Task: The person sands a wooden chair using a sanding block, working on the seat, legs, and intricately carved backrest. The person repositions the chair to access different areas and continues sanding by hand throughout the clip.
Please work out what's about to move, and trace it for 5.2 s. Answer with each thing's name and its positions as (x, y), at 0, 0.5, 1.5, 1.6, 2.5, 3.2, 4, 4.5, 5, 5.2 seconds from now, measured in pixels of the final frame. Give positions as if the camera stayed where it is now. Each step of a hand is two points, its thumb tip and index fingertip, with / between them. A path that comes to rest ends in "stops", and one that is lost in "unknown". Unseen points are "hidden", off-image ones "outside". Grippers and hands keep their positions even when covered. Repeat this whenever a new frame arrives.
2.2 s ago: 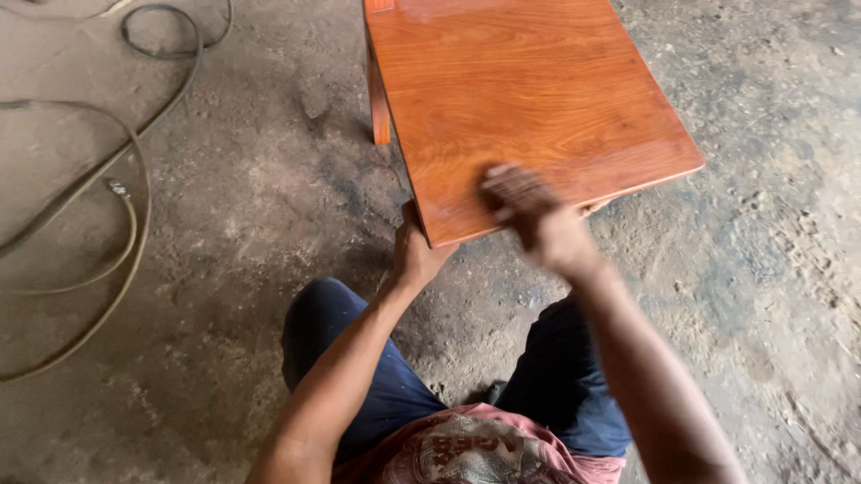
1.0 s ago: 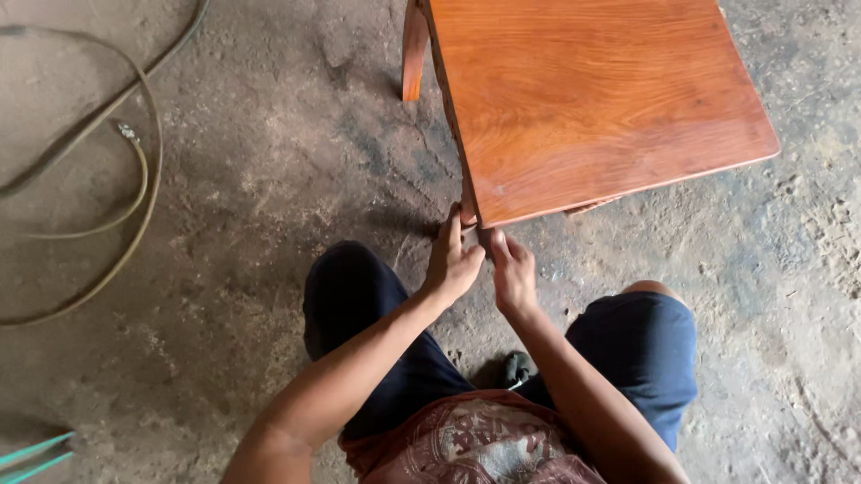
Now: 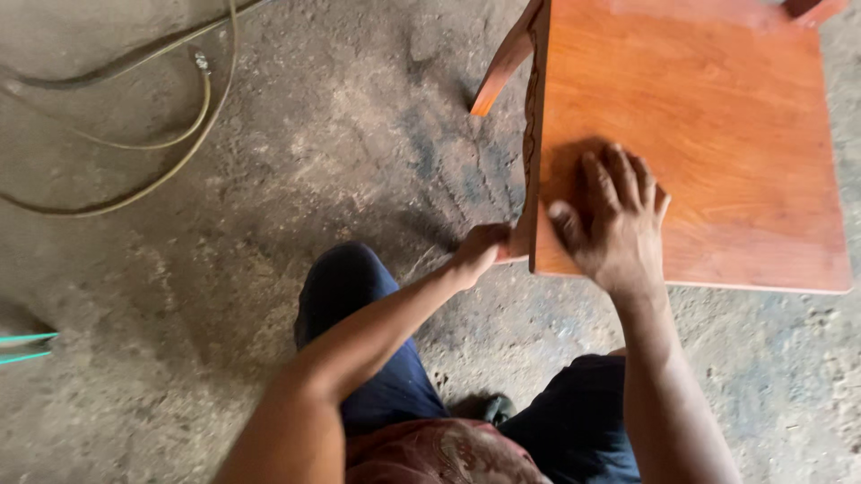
carved orange-brown wooden chair: (683, 141) (677, 131) (664, 108) (654, 90) (732, 208) (687, 292) (727, 273) (734, 233) (671, 157) (657, 102)
small gray piece of sandpaper: (470, 167) (469, 148) (452, 152) (465, 146) (597, 87) hidden hidden hidden hidden hidden
left hand: (521, 231)/(521, 245) (447, 134)/(459, 135) (441, 148)/(451, 149) (430, 124)/(440, 125) (572, 125)/(587, 92) (508, 283)/(518, 254) (536, 249)/(526, 224) (578, 207)/(562, 180) (538, 24)/(532, 29) outside
right hand: (554, 206)/(591, 155) (542, 166)/(533, 114) (542, 156)/(526, 114) (538, 156)/(522, 111) (604, 159)/(642, 120) (774, 430)/(771, 413) (671, 313)/(702, 269) outside (690, 328)/(695, 327) (639, 289)/(656, 288)

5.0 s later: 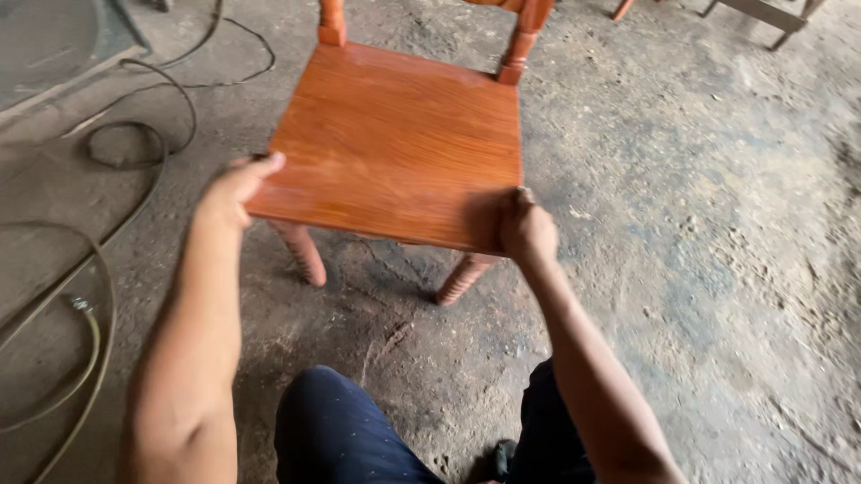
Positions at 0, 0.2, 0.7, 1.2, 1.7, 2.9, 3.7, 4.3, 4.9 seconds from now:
carved orange-brown wooden chair: (401, 141) (363, 127) (369, 141) (396, 157) (401, 165) (389, 210) (374, 212) (374, 196) (378, 188)
small gray piece of sandpaper: hidden hidden (463, 207) (390, 281) (415, 272) (388, 286) (390, 305) (391, 322) hidden
left hand: (279, 152)/(282, 159) (185, 123)/(175, 128) (371, 215)/(338, 169) (353, 221)/(317, 191) (361, 227)/(318, 204) (374, 213)/(332, 188) (368, 212)/(331, 189) (374, 209)/(340, 180) (368, 204)/(331, 178)
right hand: (509, 195)/(516, 195) (462, 203)/(472, 196) (476, 199)/(462, 201) (417, 269)/(405, 261) (430, 262)/(409, 270) (395, 293)/(381, 301) (395, 319)/(397, 292) (406, 317)/(402, 298) (405, 281)/(399, 261)

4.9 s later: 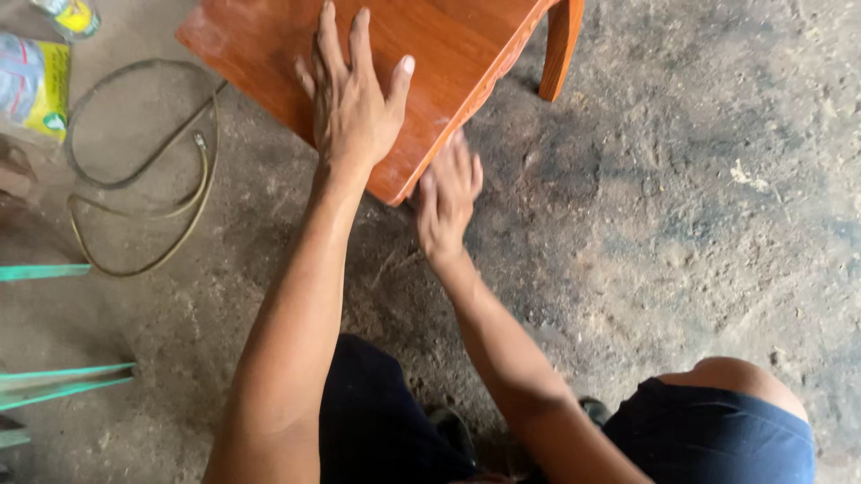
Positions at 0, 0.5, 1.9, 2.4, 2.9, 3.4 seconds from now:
carved orange-brown wooden chair: (370, 40) (395, 7) (389, 7) (390, 13) (380, 0) (376, 10)
small gray piece of sandpaper: hidden hidden (404, 227) outside (428, 184) (523, 53)
left hand: (406, 66)/(358, 15) (414, 61)/(367, 9) (415, 68)/(375, 12) (423, 68)/(375, 10) (419, 63)/(371, 10) (413, 63)/(366, 12)
right hand: (435, 188)/(437, 159) (432, 175)/(442, 145) (447, 186)/(435, 190) outside (446, 198)/(435, 191) (519, 72)/(520, 43)

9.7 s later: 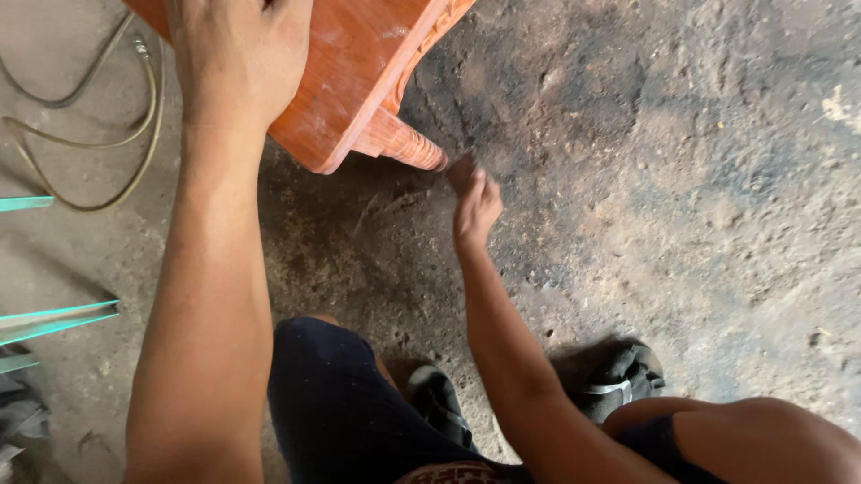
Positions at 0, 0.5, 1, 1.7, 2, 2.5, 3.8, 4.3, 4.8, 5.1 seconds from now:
carved orange-brown wooden chair: hidden hidden (315, 10) outside outside outside outside outside outside outside
small gray piece of sandpaper: (461, 172) (436, 143) (396, 145) (486, 54) outside outside outside outside outside (541, 79)
right hand: (470, 167)/(466, 166) (452, 136)/(440, 143) (408, 153)/(400, 128) (446, 68)/(456, 25) (546, 18)/outside outside outside outside (569, 22)/(579, 8) (561, 65)/(548, 58)

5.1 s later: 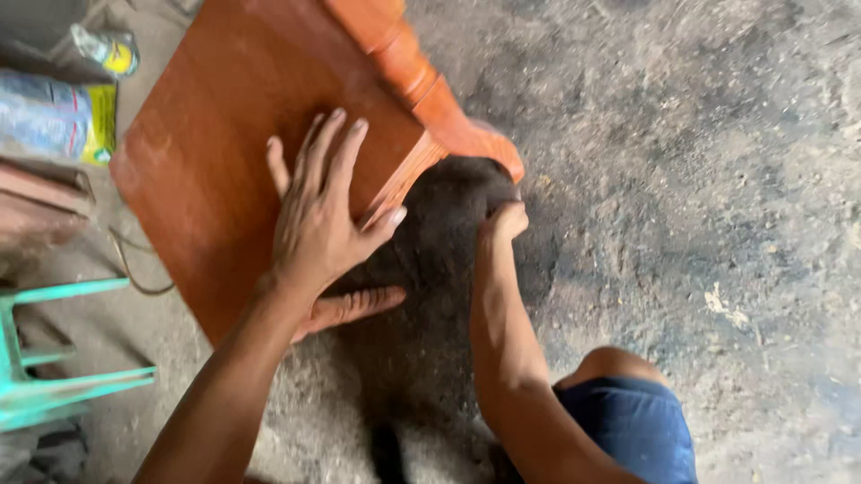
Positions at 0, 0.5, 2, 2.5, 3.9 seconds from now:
carved orange-brown wooden chair: (262, 141) (254, 168) (163, 154) (95, 172) (95, 172)
small gray piece of sandpaper: (503, 196) (488, 187) (545, 183) (343, 170) hidden
left hand: (401, 216)/(355, 126) (390, 218)/(333, 131) (546, 181)/(543, 180) (344, 162)/(343, 139) unknown
right hand: (519, 188)/(510, 180) (505, 187)/(495, 165) outside outside unknown

